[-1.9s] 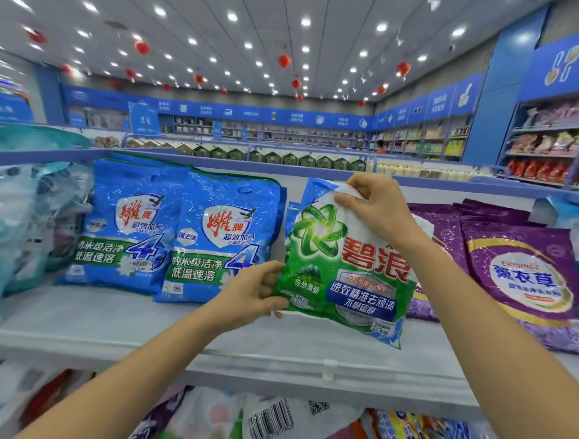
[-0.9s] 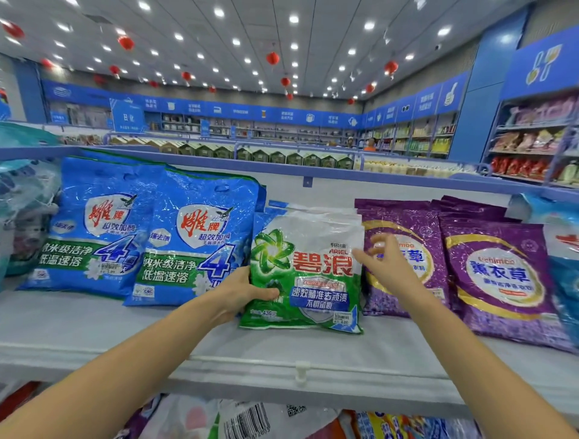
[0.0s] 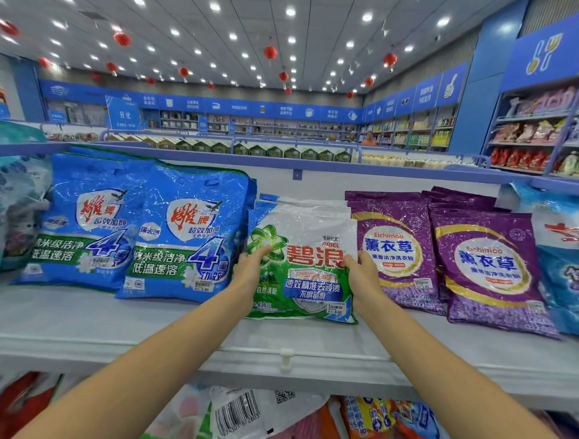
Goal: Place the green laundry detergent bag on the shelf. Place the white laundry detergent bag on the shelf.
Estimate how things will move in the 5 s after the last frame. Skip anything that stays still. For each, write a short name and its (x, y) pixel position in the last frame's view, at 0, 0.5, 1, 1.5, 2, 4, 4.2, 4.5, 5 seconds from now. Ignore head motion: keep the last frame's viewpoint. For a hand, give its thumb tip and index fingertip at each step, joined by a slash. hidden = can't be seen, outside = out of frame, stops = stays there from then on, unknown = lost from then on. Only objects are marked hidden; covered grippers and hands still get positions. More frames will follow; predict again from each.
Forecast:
white Chaozhi washing powder bag: (262, 410) (262, 410) (262, 410) (262, 410) (260, 400) hidden (340, 402) (275, 248) (282, 215)
left hand: (268, 245)/(253, 251) (286, 297)/(253, 249) (278, 298)/(249, 243) outside/(157, 414) (194, 401)/(184, 369) unknown
right hand: (344, 254)/(342, 254) (317, 300)/(340, 246) (336, 304)/(344, 265) outside/(294, 429) (257, 422)/(251, 379) unknown

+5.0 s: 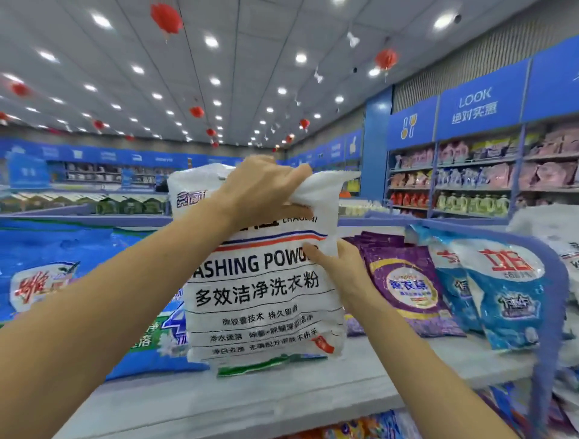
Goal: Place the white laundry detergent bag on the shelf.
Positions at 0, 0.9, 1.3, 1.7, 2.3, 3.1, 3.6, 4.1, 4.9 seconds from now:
white Chaozhi washing powder bag: (264, 270) (269, 291) (277, 286) (294, 282) (304, 260) outside outside outside outside
left hand: (309, 215)/(296, 180) (183, 219)/(150, 213) (213, 243)/(223, 253) (236, 232)/(241, 240) (253, 321)/(241, 282) (508, 435)/(455, 329) outside outside outside
right hand: (302, 244)/(306, 247) (317, 212)/(316, 212) (332, 204)/(328, 211) (252, 208)/(265, 171) (267, 170)/(288, 164) (557, 147)/outside outside outside outside

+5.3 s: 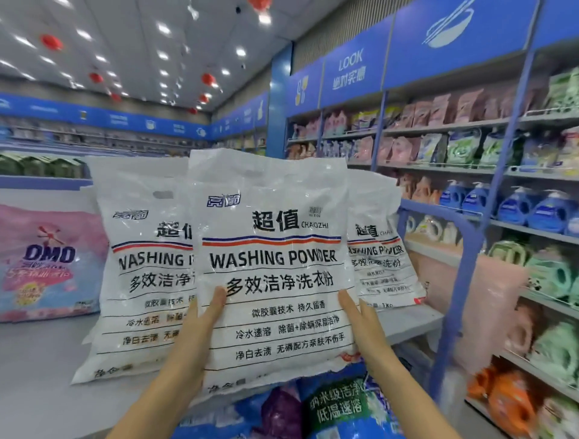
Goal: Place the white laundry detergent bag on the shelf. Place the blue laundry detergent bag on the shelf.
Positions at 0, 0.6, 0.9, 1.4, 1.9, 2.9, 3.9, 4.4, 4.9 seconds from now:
white Chaozhi washing powder bag: (273, 270) (300, 252) (299, 249) (301, 245) (305, 238) (329, 247) stops
blue Diao detergent bag: hidden hidden (234, 414) (234, 414) (234, 414) (234, 414) (230, 407) outside (182, 438)
left hand: (221, 280)/(208, 276) (274, 261)/(279, 265) (274, 266)/(269, 270) (315, 292)/(294, 258) (315, 294)/(292, 260) outside outside outside outside
right hand: (341, 291)/(341, 292) (361, 266)/(353, 267) (366, 275)/(359, 281) (322, 295)/(325, 262) (318, 297)/(323, 262) outside/(218, 408) (238, 384)/(250, 408) (263, 410)/(249, 430) (243, 425)/outside

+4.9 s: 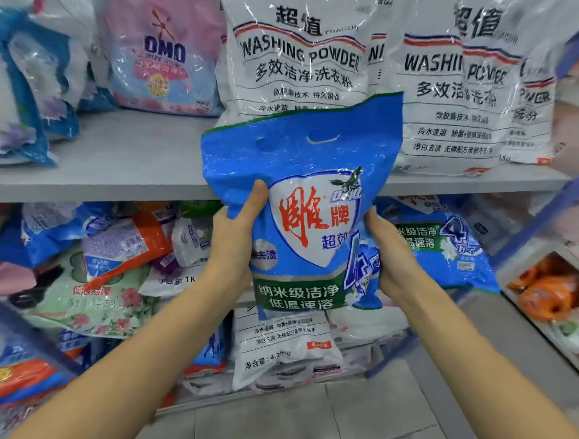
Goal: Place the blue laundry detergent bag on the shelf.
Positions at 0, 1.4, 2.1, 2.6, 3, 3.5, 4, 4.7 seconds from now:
blue Diao detergent bag: (303, 210) (173, 76) (138, 44) (155, 36) (189, 57) (201, 61) (160, 58) hidden
left hand: (267, 189)/(270, 189) outside outside outside outside (158, 100)/(154, 94) (96, 100)/(97, 104) unknown
right hand: (363, 204)/(335, 209) (223, 8)/(241, 47) (214, 152)/(219, 106) (242, 145)/(238, 101) (230, 32)/(257, 11) (259, 3)/(254, 3) outside unknown

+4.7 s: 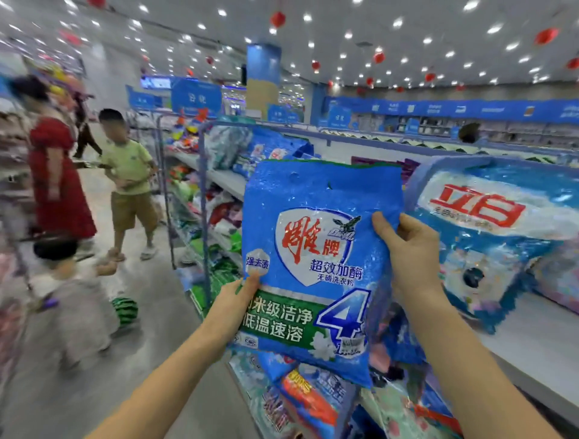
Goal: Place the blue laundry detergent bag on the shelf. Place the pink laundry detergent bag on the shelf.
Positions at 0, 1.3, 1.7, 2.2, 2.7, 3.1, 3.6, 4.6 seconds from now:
blue Diao detergent bag: (317, 264) (234, 142) (244, 136) (247, 148) (248, 154) (245, 155) stops
left hand: (262, 268)/(272, 290) (212, 141)/(221, 150) (228, 134)/(234, 142) (234, 145)/(237, 153) (237, 147)/(237, 153) (234, 146)/(241, 157) (234, 165)/(235, 150) (231, 214)/(243, 213)
right hand: (371, 215)/(368, 220) (233, 150)/(244, 150) (234, 139)/(255, 144) (240, 156)/(246, 157) (245, 156)/(257, 157) (244, 150)/(254, 144) (236, 153)/(246, 145) (232, 221)/(247, 207)

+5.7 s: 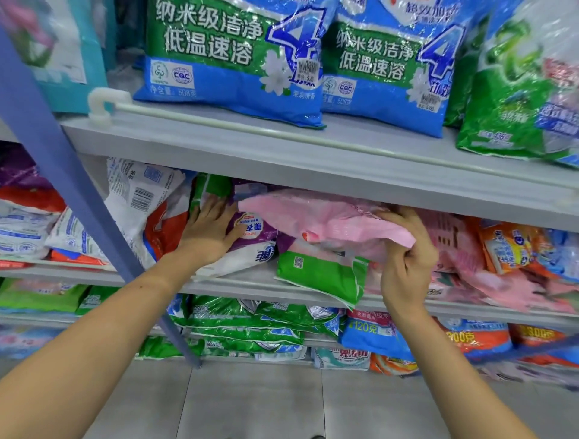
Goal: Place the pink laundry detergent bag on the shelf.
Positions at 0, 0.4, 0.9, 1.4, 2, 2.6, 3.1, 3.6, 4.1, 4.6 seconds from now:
pink OMO detergent bag: (326, 222) (351, 233) (476, 231) outside (478, 58) (511, 40) (499, 46) outside outside outside
left hand: (244, 222)/(238, 198) (308, 255)/(304, 245) (429, 198)/(408, 163) outside outside outside (452, 121)/(403, 89) (573, 5)/outside outside unknown
right hand: (390, 221)/(376, 211) (451, 202)/(452, 250) outside unknown

